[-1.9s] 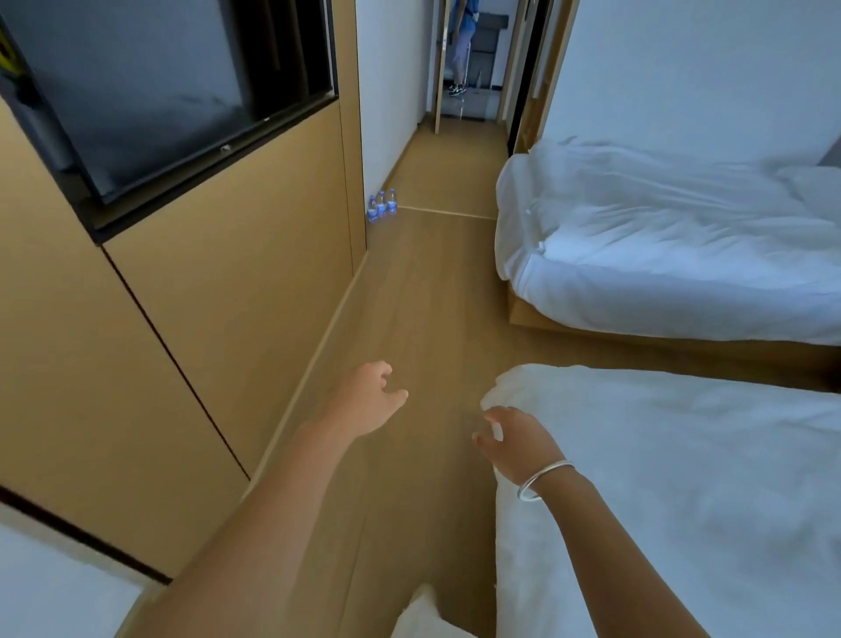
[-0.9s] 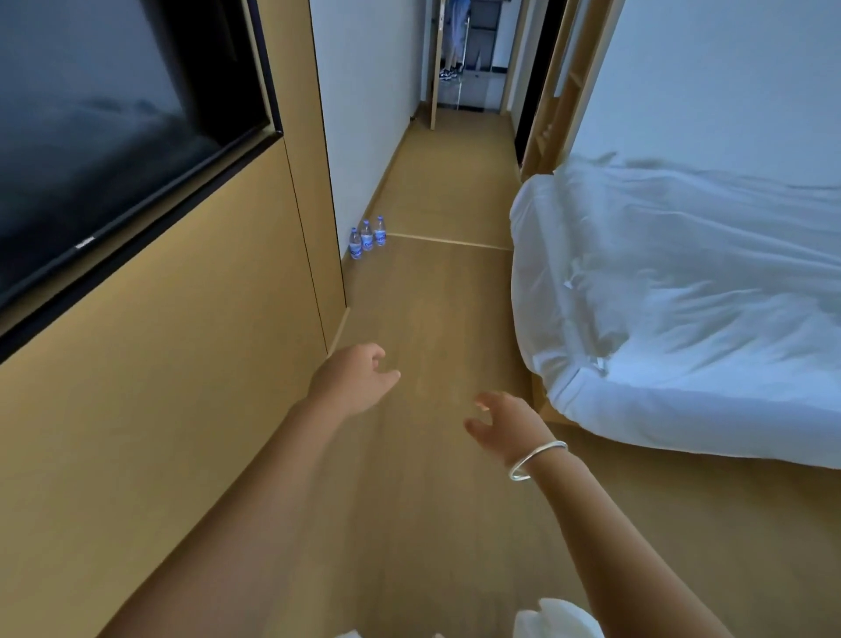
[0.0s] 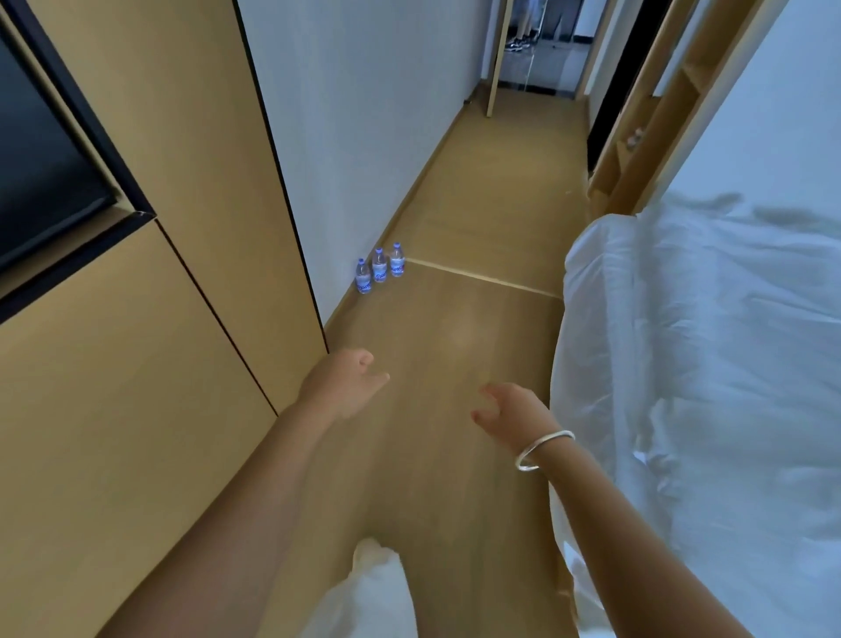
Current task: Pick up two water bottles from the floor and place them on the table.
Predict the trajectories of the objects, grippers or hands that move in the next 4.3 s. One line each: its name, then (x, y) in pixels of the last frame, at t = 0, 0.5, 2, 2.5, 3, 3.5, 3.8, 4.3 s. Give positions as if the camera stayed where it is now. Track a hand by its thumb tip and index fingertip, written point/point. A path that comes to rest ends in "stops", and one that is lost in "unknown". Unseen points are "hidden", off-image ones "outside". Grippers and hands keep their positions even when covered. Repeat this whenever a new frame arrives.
clear water bottle with purple cap: (380, 266) (380, 266) (380, 266) (380, 266) (381, 264) (386, 231) (382, 177) (413, 132)
clear water bottle with purple cap: (397, 260) (397, 260) (397, 260) (397, 260) (397, 260) (399, 224) (396, 175) (406, 140)
left hand: (384, 372)/(362, 367) (407, 221)/(392, 210) (394, 179)/(386, 184) (389, 252)/(376, 254) (388, 264)/(376, 263) (395, 226)/(384, 231) (393, 174)/(382, 172) (421, 122)/(413, 134)
right hand: (472, 408)/(479, 388) (458, 247)/(463, 243) (418, 176)/(420, 181) (409, 246)/(411, 243) (396, 261)/(393, 255) (398, 224)/(396, 216) (396, 173)/(388, 168) (423, 133)/(398, 137)

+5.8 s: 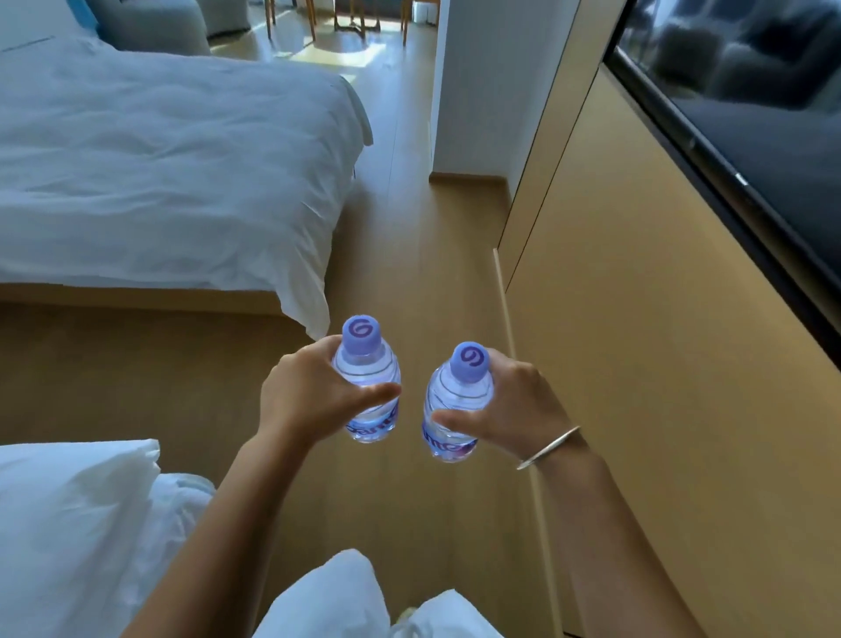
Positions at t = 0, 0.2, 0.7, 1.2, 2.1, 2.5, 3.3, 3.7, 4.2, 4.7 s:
clear water bottle with purple cap: (368, 379) (376, 301) (373, 138) (401, 87) (383, 15) (373, 3) outside outside outside outside
clear water bottle with purple cap: (459, 403) (452, 325) (423, 158) (435, 110) (409, 34) (398, 13) outside outside outside outside
left hand: (398, 382)/(370, 364) (402, 307)/(377, 298) (392, 149)/(378, 139) (413, 87)/(404, 95) (391, 19)/(385, 21) (381, 3)/(375, 11) outside outside outside outside
right hand: (428, 415)/(451, 368) (429, 332)/(448, 301) (408, 155)/(423, 153) (425, 112)/(432, 102) (402, 35)/(407, 32) (391, 13)/(396, 11) outside outside outside outside

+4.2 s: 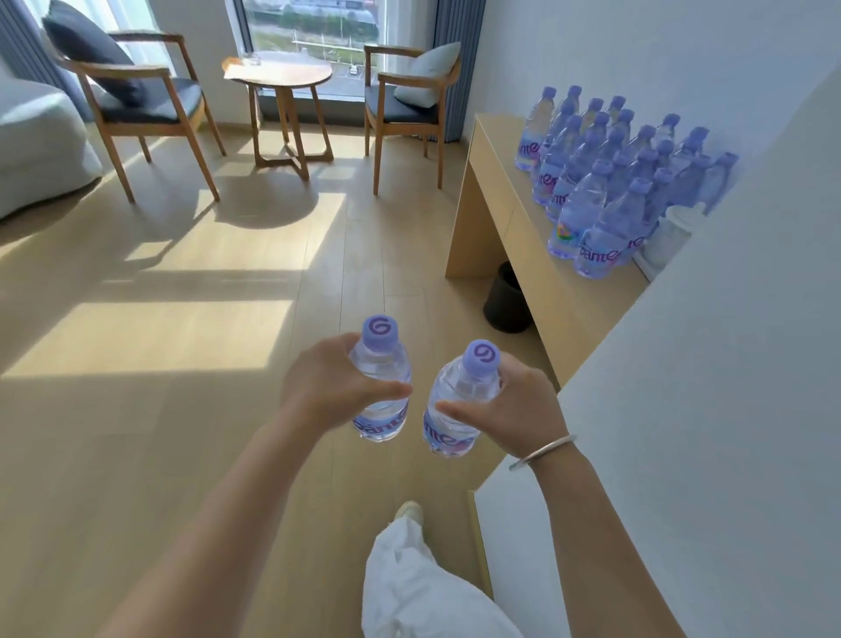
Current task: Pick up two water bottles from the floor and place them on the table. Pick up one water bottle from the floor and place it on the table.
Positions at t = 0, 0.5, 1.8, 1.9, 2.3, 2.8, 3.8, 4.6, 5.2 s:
clear water bottle with purple cap: (380, 379) (413, 200) (520, 54) (534, 58) (574, 88) (578, 106) hidden hidden hidden
clear water bottle with purple cap: (463, 399) (466, 212) (554, 33) (571, 38) (607, 93) (605, 108) hidden hidden hidden
left hand: (408, 387)/(389, 362) (432, 204)/(418, 194) (528, 56)/(522, 54) (541, 61)/(536, 56) (575, 88)/(581, 91) (574, 107)/(591, 108) (583, 64)/(600, 71) (504, 294)/(519, 319) (612, 616)/(627, 611)
right hand: (437, 400)/(462, 373) (450, 210)/(465, 200) (548, 29)/(561, 32) (566, 33)/(580, 36) (602, 88)/(618, 90) (601, 109)/(607, 107) (566, 107)/(580, 114) (419, 315)/(410, 341) (508, 603)/outside

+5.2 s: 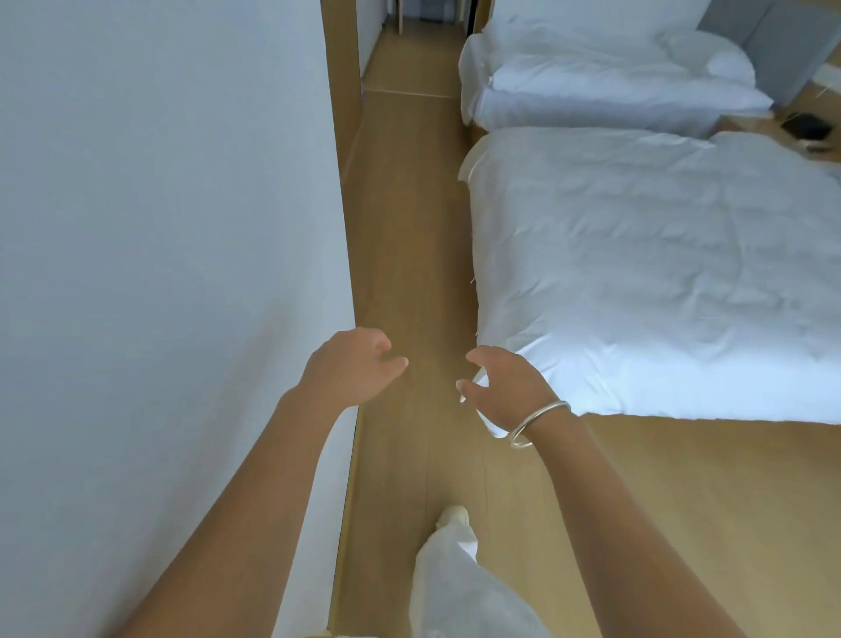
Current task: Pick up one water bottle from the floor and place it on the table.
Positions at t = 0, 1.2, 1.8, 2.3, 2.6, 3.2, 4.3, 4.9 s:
left hand: (400, 354)/(386, 356) (437, 104)/(428, 109) (441, 66)/(433, 69) (446, 46)/(437, 46) (432, 32)/(424, 33) (413, 17)/(407, 18) outside outside
right hand: (460, 375)/(467, 353) (461, 115)/(465, 115) (465, 75)/(466, 74) (466, 54)/(466, 55) (451, 41)/(451, 42) (432, 25)/(433, 26) outside outside/(403, 0)

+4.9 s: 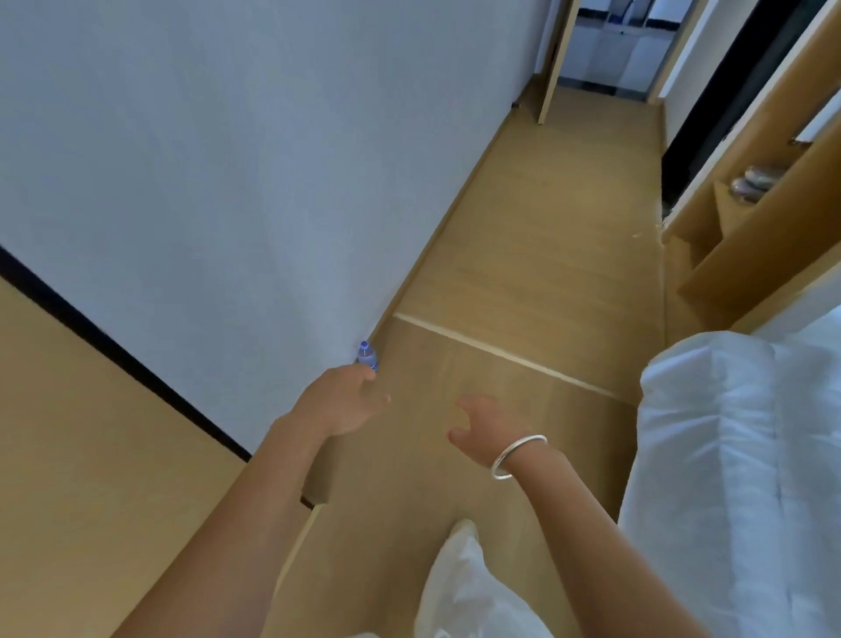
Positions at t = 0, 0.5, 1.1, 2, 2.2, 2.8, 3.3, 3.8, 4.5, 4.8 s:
clear water bottle with purple cap: (367, 357) (367, 357) (367, 357) (367, 356) (368, 352) (386, 325) (364, 300) (345, 592) outside hidden
left hand: (389, 392)/(374, 370) (404, 304)/(388, 297) (388, 288)/(367, 289) (376, 349)/(367, 353) (377, 349)/(372, 345) (395, 320)/(388, 316) (378, 282)/(364, 277) (355, 547)/(319, 576) unknown
right hand: (447, 427)/(456, 409) (449, 300)/(446, 287) (421, 277)/(418, 270) (408, 349)/(405, 346) (409, 346)/(405, 344) (411, 318)/(406, 316) (388, 284)/(376, 284) (336, 511)/(299, 514) outside unknown

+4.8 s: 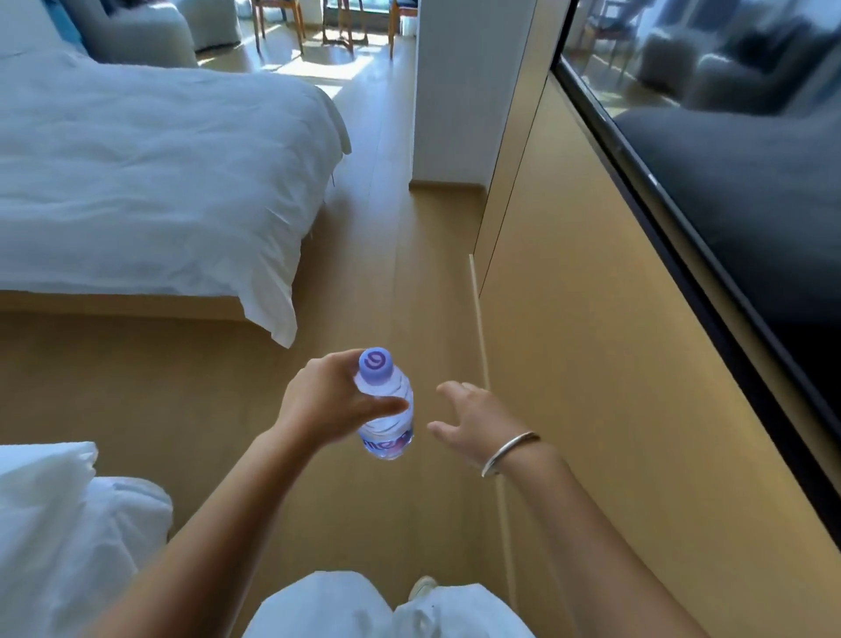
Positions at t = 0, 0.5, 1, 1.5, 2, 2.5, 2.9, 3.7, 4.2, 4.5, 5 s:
clear water bottle with purple cap: (384, 404) (371, 252) (339, 143) (353, 89) (353, 46) (334, 12) (344, 5) outside outside outside outside
left hand: (401, 401)/(388, 383) (388, 257)/(377, 244) (351, 142)/(348, 146) (362, 89)/(358, 94) (363, 49)/(358, 49) (342, 15)/(338, 12) (352, 7)/(347, 7) outside outside outside outside
right hand: (427, 422)/(436, 386) (429, 295)/(427, 285) (393, 196)/(398, 195) (387, 135)/(390, 136) (379, 94)/(382, 96) (358, 55)/(362, 59) (363, 39)/(366, 42) (373, 9)/(375, 13) outside outside outside

